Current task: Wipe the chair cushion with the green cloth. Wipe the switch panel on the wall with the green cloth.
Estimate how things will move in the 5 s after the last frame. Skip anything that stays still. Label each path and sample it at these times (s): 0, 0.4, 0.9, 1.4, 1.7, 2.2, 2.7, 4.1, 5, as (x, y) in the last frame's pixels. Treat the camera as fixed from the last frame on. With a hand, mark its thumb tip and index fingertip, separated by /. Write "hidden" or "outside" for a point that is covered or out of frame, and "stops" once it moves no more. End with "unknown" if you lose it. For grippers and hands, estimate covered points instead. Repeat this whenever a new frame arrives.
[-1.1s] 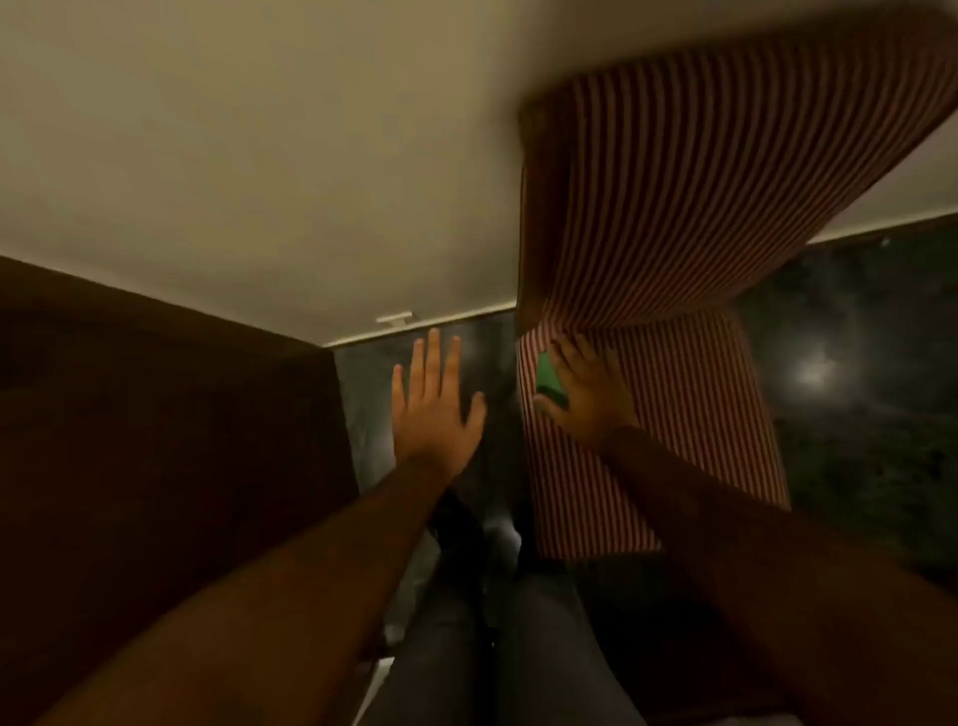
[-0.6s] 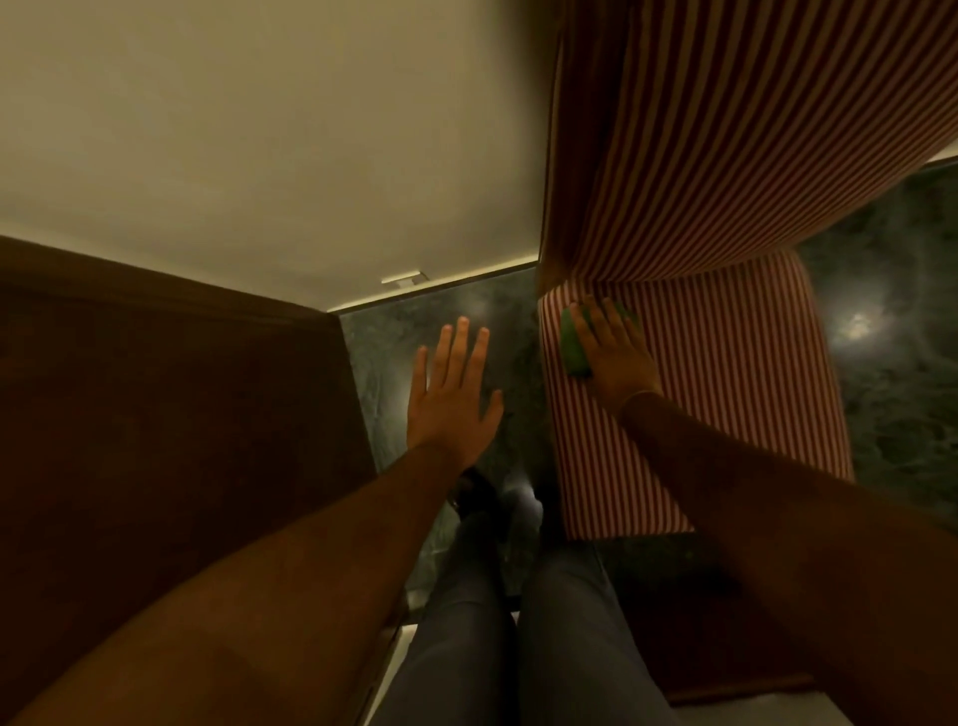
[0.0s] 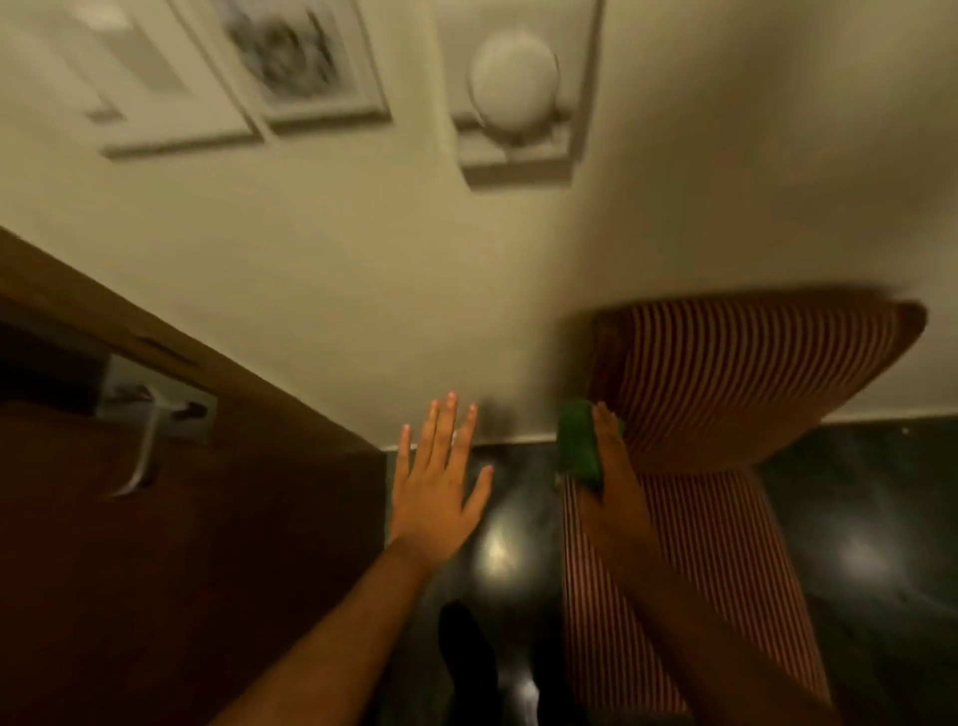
green cloth: (582, 445) (466, 270) (328, 140) (309, 139) (339, 135) (356, 150) (321, 135) (281, 175) (318, 147)
left hand: (483, 463)/(458, 402) (345, 272)/(235, 135) outside outside outside outside outside outside outside
right hand: (577, 476)/(598, 411) (478, 310)/(492, 176) (365, 207)/(303, 19) (325, 200)/(273, 52) (337, 164)/(339, 57) (355, 177)/(363, 79) (318, 163)/(328, 58) (283, 204)/(271, 108) (332, 180)/(337, 90)

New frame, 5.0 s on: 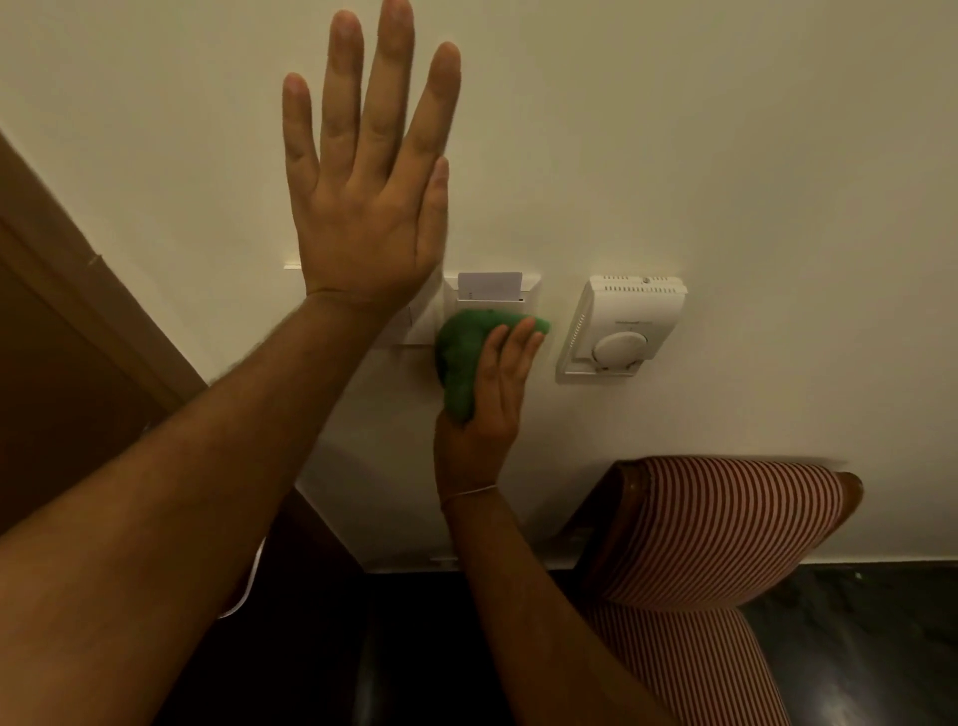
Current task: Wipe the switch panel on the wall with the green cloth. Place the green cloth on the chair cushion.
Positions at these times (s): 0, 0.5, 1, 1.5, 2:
green cloth: (477, 356) (487, 372) (494, 440) (632, 590) (648, 649)
left hand: (415, 148)/(395, 46) (433, 154)/(417, 57) (437, 154)/(424, 44) (545, 538)/(540, 477) (560, 675)/(549, 626)
right hand: (479, 374)/(502, 329) (493, 368)/(517, 328) (501, 461)/(509, 405) (645, 637)/(637, 577) (644, 667)/(637, 635)

